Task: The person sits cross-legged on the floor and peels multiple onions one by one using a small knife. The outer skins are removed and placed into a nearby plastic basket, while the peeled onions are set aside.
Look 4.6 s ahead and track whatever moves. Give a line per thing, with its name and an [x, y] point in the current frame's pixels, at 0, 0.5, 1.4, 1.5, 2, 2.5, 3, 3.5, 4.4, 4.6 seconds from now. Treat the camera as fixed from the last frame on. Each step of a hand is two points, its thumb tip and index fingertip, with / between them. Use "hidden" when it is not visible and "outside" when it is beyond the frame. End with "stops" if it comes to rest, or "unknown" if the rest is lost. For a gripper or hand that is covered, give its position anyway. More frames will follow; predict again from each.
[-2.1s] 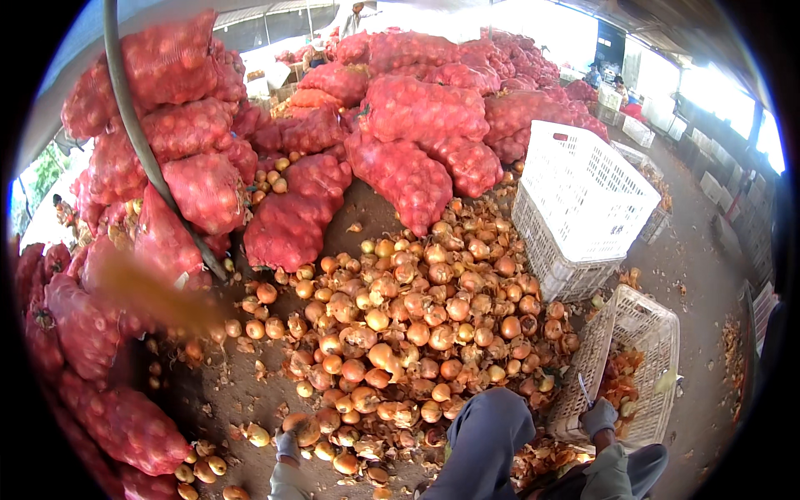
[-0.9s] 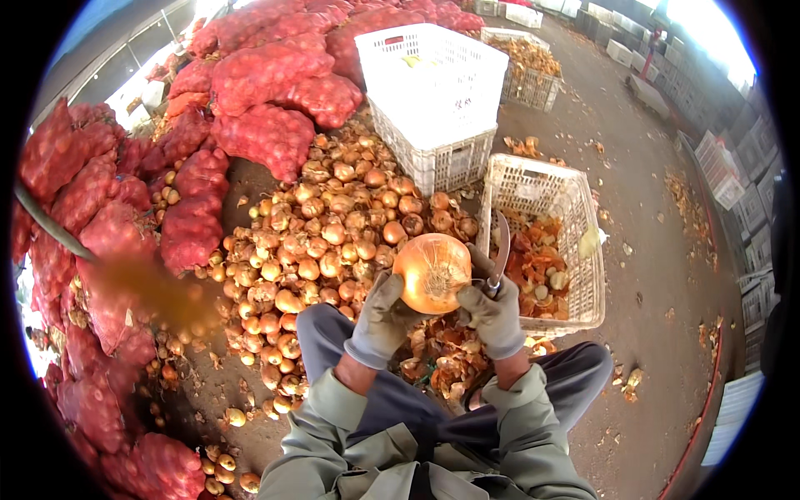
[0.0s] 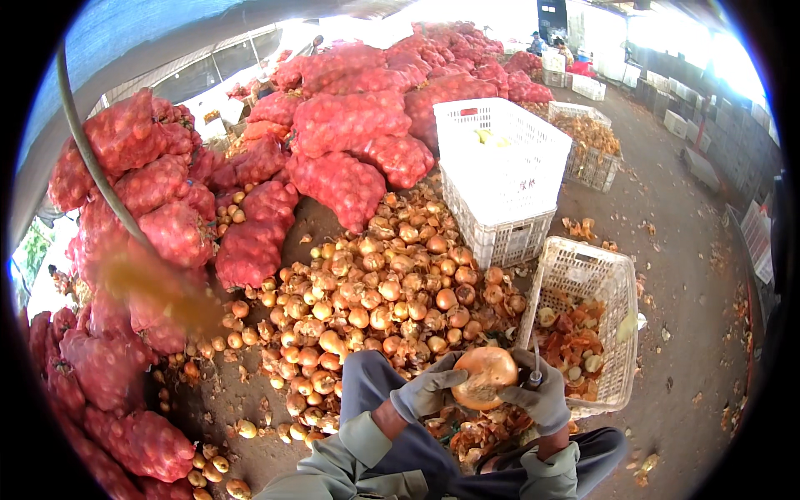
large yellow onion: [484, 376] [458, 348] [460, 361] [458, 367] [461, 361] [464, 359] [476, 366] [470, 351] [496, 355] [491, 349]
small curved knife: [536, 360] [505, 368] [495, 381] [493, 389] [480, 387] [480, 389] [503, 396] [470, 394] [557, 343] [557, 348]
left hand: [461, 372]/[477, 352] [421, 337]/[455, 323] [445, 348]/[460, 336] [449, 353]/[455, 337] [427, 354]/[454, 343] [431, 349]/[460, 339] [437, 354]/[474, 346] [436, 348]/[467, 338] [497, 395]/[478, 325] [501, 383]/[472, 323]
right hand: [501, 390]/[514, 352] [512, 391]/[511, 381] [512, 400]/[516, 400] [509, 406]/[515, 406] [487, 404]/[473, 415] [487, 404]/[475, 414] [501, 407]/[505, 410] [475, 398]/[460, 407] [529, 367]/[525, 341] [510, 387]/[528, 340]

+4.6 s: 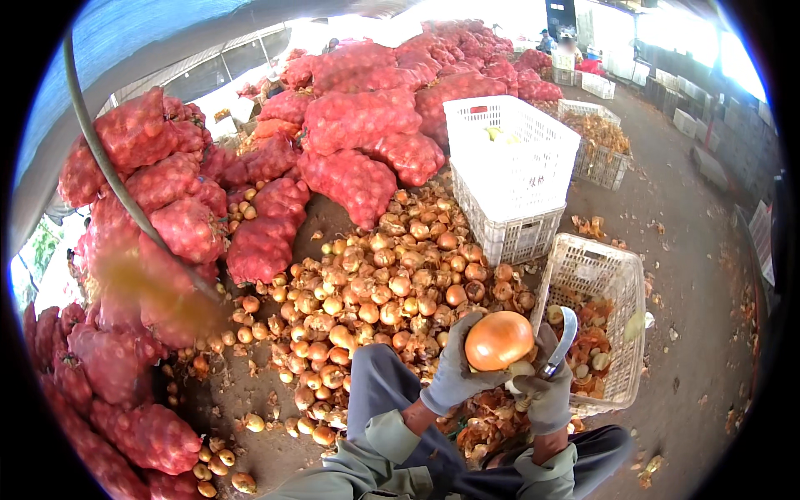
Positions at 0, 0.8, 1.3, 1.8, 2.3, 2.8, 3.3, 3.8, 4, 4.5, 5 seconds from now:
large yellow onion: [499, 341] [472, 324] [482, 338] [485, 347] [489, 364] [482, 358] [483, 371] [490, 359] [523, 354] [495, 365] [499, 368]
small curved knife: [564, 341] [597, 339] [504, 361] [540, 348] [536, 346] [582, 337] [546, 346] [550, 346] [575, 351] [524, 374] [508, 381]
left hand: [508, 376]/[480, 315] [451, 322]/[464, 312] [469, 342]/[477, 328] [474, 354]/[477, 336] [482, 373]/[479, 347] [462, 357]/[477, 345] [463, 373]/[472, 354] [467, 373]/[477, 338] [490, 379]/[498, 330] [467, 367]/[494, 340] [489, 385]/[499, 344]
right hand: [517, 380]/[535, 334] [582, 352]/[597, 326] [513, 384]/[524, 358] [547, 360]/[526, 363] [527, 370]/[535, 346] [553, 357]/[561, 343] [536, 364]/[541, 355] [539, 367]/[522, 362] [553, 374]/[538, 353] [529, 393]/[542, 359] [527, 406]/[549, 358]

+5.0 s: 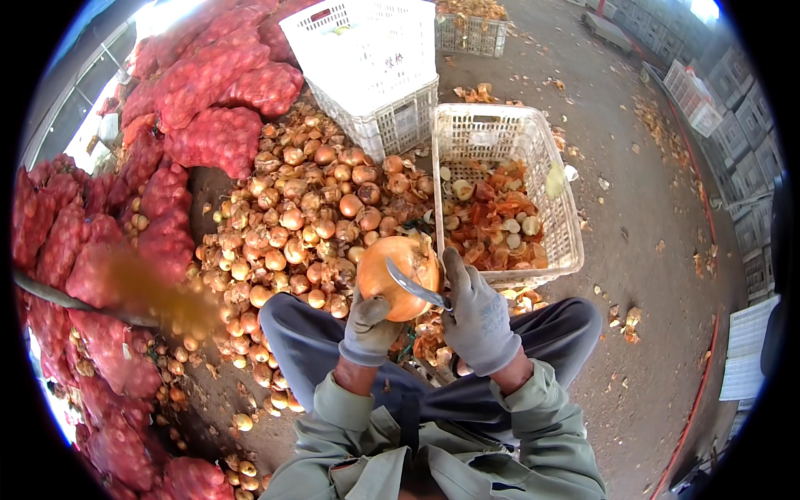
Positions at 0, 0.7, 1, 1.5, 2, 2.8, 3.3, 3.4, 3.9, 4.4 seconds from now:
large yellow onion: [398, 278] [399, 285] [396, 279] [427, 251] [410, 252] [415, 256] [397, 246] [387, 241] [389, 246] [402, 252]
small curved knife: [418, 287] [447, 293] [465, 261] [501, 228] [459, 280] [444, 287] [454, 295] [468, 289] [419, 281] [432, 269]
left hand: [387, 305]/[392, 248] [384, 317]/[390, 254] [372, 311]/[383, 244] [400, 288]/[392, 225] [379, 251]/[399, 234] [403, 264]/[394, 240] [364, 249]/[384, 234] [353, 246]/[375, 229] [367, 254]/[383, 235] [389, 258]/[397, 243]
right hand: [454, 307]/[454, 247] [459, 296]/[468, 242] [480, 276]/[486, 236] [476, 262]/[453, 249] [456, 297]/[462, 263] [448, 302]/[452, 287] [459, 304]/[460, 286] [464, 300]/[469, 280] [441, 302]/[438, 269] [444, 289]/[448, 261]

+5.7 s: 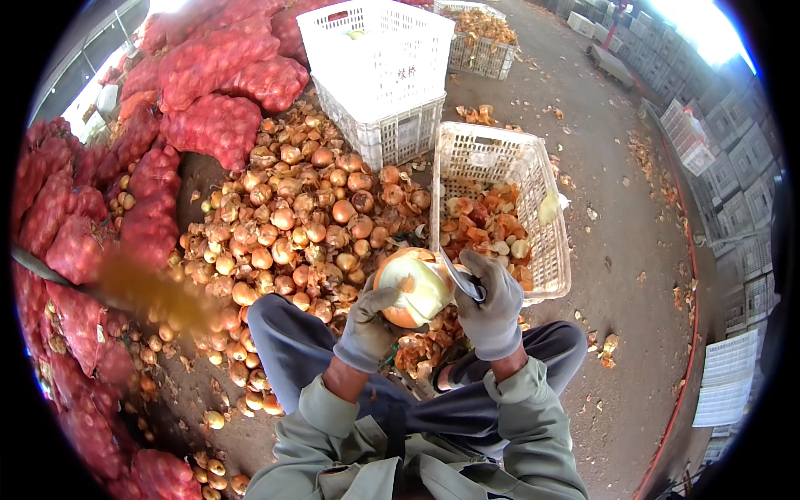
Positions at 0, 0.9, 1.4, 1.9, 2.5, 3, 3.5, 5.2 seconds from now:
large yellow onion: [414, 287] [399, 300] [396, 281] [402, 295] [399, 305] [392, 292] [400, 300] [413, 328]
small curved knife: [459, 276] [586, 240] [461, 261] [478, 253] [526, 235] [447, 326] [439, 306] [466, 273]
left hand: [393, 290]/[410, 257] [374, 297]/[408, 271] [379, 284]/[394, 260] [392, 302]/[396, 268] [358, 310]/[397, 282] [367, 302]/[391, 274] [383, 313]/[385, 264] [393, 327]/[410, 286]
right hand: [463, 279]/[468, 255] [519, 269]/[520, 253] [433, 293]/[448, 259] [440, 295]/[444, 276] [482, 264]/[485, 249] [465, 339]/[470, 311] [462, 321]/[470, 321] [445, 304]/[445, 280]

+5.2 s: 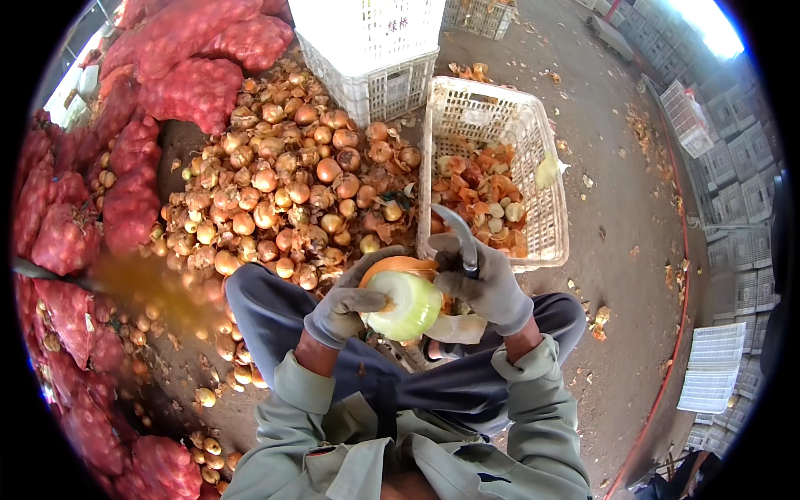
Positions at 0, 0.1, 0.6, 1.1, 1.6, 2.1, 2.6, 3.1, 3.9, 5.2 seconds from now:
large yellow onion: [402, 299] [399, 294] [408, 266] [396, 261] [401, 266] [412, 278] [420, 301] [409, 284] [444, 243] [433, 225]
small curved knife: [461, 237] [460, 240] [486, 273] [441, 268] [425, 283] [460, 245] [465, 215] [528, 191] [501, 233] [489, 221]
left hand: [381, 299]/[399, 251] [374, 281]/[394, 248] [387, 261]/[412, 245] [387, 262]/[385, 241] [393, 272]/[381, 234] [397, 280]/[397, 243] [403, 316]/[419, 252] [409, 312]/[397, 247] [424, 270]/[416, 236] [414, 243]/[412, 210]
right hand: [438, 273]/[438, 245] [434, 283]/[434, 252] [441, 287]/[448, 264] [422, 281]/[436, 251] [436, 292]/[437, 277] [471, 261]/[474, 242] [487, 230]/[489, 205] [494, 208]/[508, 182] [456, 269]/[480, 214] [448, 268]/[483, 197]

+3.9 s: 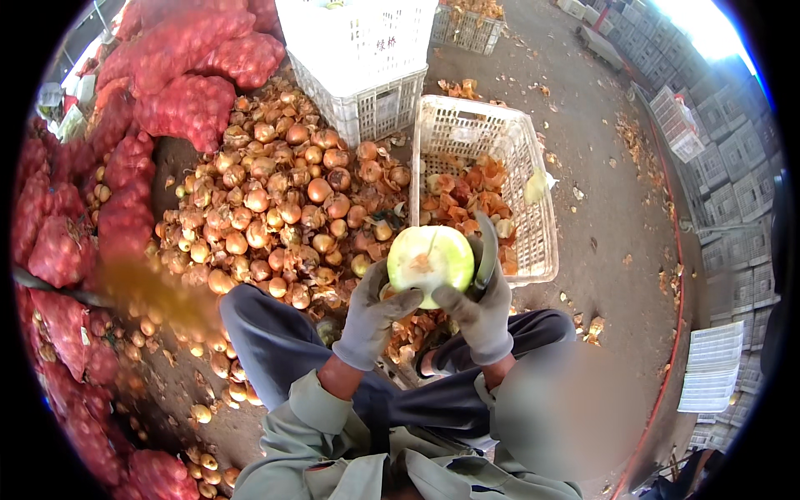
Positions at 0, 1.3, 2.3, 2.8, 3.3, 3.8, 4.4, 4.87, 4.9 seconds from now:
large yellow onion: [430, 265] [419, 247] [510, 226] [457, 265] [429, 262] [440, 258] [385, 224] outside outside
small curved knife: [486, 254] [474, 243] [570, 233] [524, 240] [509, 248] [504, 252] [485, 251] [474, 221] [474, 218]
left hand: [412, 292]/[404, 257] [401, 265]/[400, 232] [457, 204]/[447, 181] [403, 237]/[460, 257] [392, 293]/[408, 226] [429, 309]/[398, 227] [357, 205]/[382, 189] [244, 154]/[262, 151] [228, 174]/[245, 171]
right hand: [441, 291]/[466, 235] [433, 290]/[468, 219] [531, 239]/[532, 217] [480, 285]/[493, 225] [467, 275]/[483, 237] [474, 301]/[453, 262] [454, 280]/[460, 261] [456, 258]/[455, 234] [455, 252]/[454, 228]

